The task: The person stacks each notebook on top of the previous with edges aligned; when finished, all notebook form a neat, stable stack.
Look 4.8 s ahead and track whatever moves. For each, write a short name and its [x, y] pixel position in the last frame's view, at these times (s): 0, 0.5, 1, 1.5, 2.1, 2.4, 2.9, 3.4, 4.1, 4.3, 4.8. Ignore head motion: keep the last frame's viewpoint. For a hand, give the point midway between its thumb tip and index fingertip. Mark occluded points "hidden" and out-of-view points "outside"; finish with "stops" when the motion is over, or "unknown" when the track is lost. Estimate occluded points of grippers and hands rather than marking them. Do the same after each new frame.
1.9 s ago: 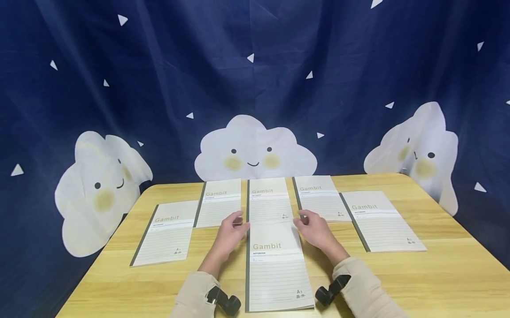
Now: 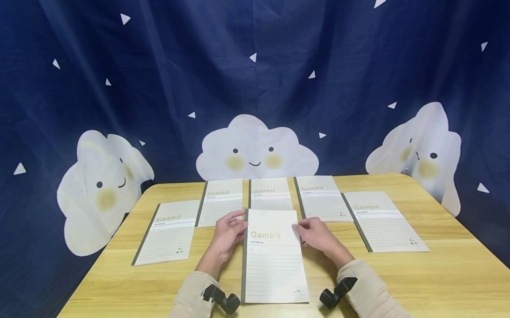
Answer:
white Gambit notebook: [273, 254] [271, 247] [271, 239] [273, 230] [272, 221] [273, 218] [272, 216] [274, 203] [272, 199] stops
left hand: [245, 219] [242, 218] [246, 220] [246, 220] [246, 219] [246, 218] [247, 219] [249, 208] stops
right hand: [292, 228] [289, 232] [292, 233] [291, 229] [291, 223] [292, 221] [292, 222] [295, 209] [292, 201] stops

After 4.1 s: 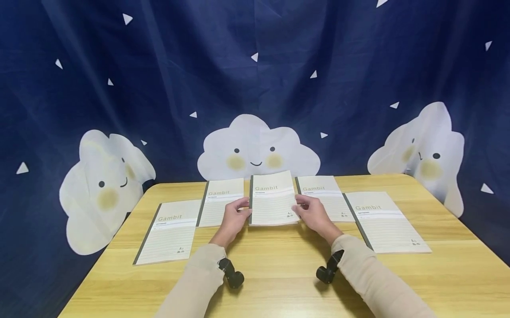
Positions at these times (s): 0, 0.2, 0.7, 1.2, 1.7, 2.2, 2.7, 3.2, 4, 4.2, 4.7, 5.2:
left hand: [249, 204] [249, 204] [251, 207] [252, 208] [247, 214] [247, 214] [248, 208] [215, 204] [159, 222] [156, 223] [153, 225] [146, 226]
right hand: [293, 201] [292, 201] [291, 200] [290, 201] [292, 209] [293, 210] [285, 199] [259, 211] [210, 233] [200, 233] [184, 233] [190, 233]

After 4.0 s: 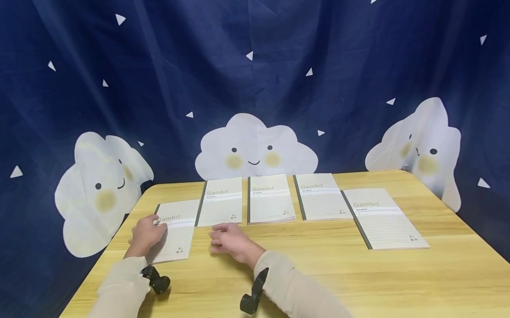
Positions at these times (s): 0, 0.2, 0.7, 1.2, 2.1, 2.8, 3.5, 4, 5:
white Gambit notebook: [169, 231] [169, 231] [169, 231] [167, 232] [167, 233] [166, 233] [165, 235] [168, 233] [182, 222]
left hand: [157, 223] [155, 224] [151, 226] [145, 227] [144, 231] [143, 232] [140, 234] [143, 235] [156, 223]
right hand: [208, 233] [198, 233] [183, 234] [188, 233] [189, 233] [188, 232] [187, 231] [187, 235] [204, 225]

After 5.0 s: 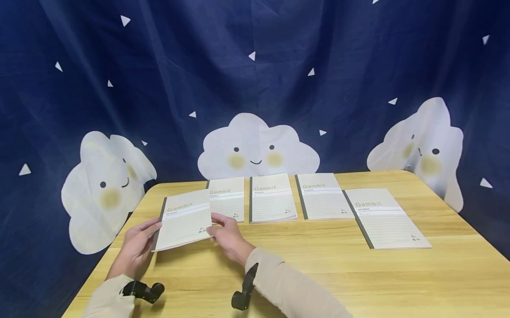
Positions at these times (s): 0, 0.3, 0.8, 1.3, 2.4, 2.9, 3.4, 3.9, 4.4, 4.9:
white Gambit notebook: [185, 220] [198, 214] [223, 205] [249, 197] [272, 196] stops
left hand: [159, 221] [171, 216] [197, 211] [223, 203] [248, 208] [249, 211] stops
right hand: [206, 223] [220, 218] [244, 210] [271, 203] [293, 199] [294, 202] [292, 207] stops

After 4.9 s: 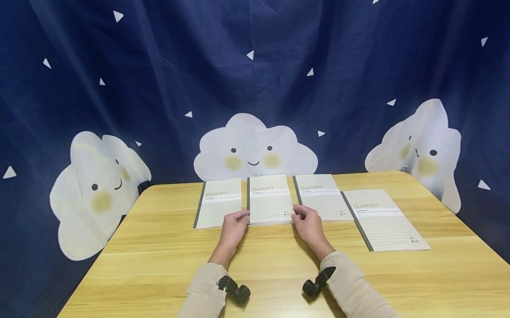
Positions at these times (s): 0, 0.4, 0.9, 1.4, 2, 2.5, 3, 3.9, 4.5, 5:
left hand: [248, 215] [248, 215] [243, 215] [212, 206] [198, 209] [198, 210] [194, 212] [190, 214] [191, 216] [195, 215]
right hand: [292, 211] [292, 210] [291, 202] [263, 198] [234, 204] [230, 206] [232, 208] [230, 209] [235, 209] [240, 208]

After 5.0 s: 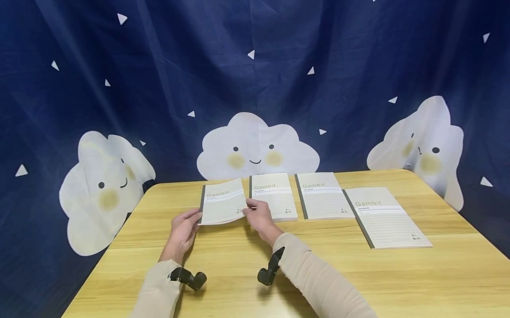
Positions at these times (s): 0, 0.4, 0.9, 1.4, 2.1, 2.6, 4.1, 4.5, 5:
white Gambit notebook: [222, 202] [230, 198] [246, 196] [264, 195] [272, 195] stops
left hand: [198, 212] [206, 209] [223, 207] [241, 205] [246, 204] [247, 207] [250, 211] stops
right hand: [242, 206] [251, 204] [268, 204] [286, 203] [292, 204] [293, 206] stops

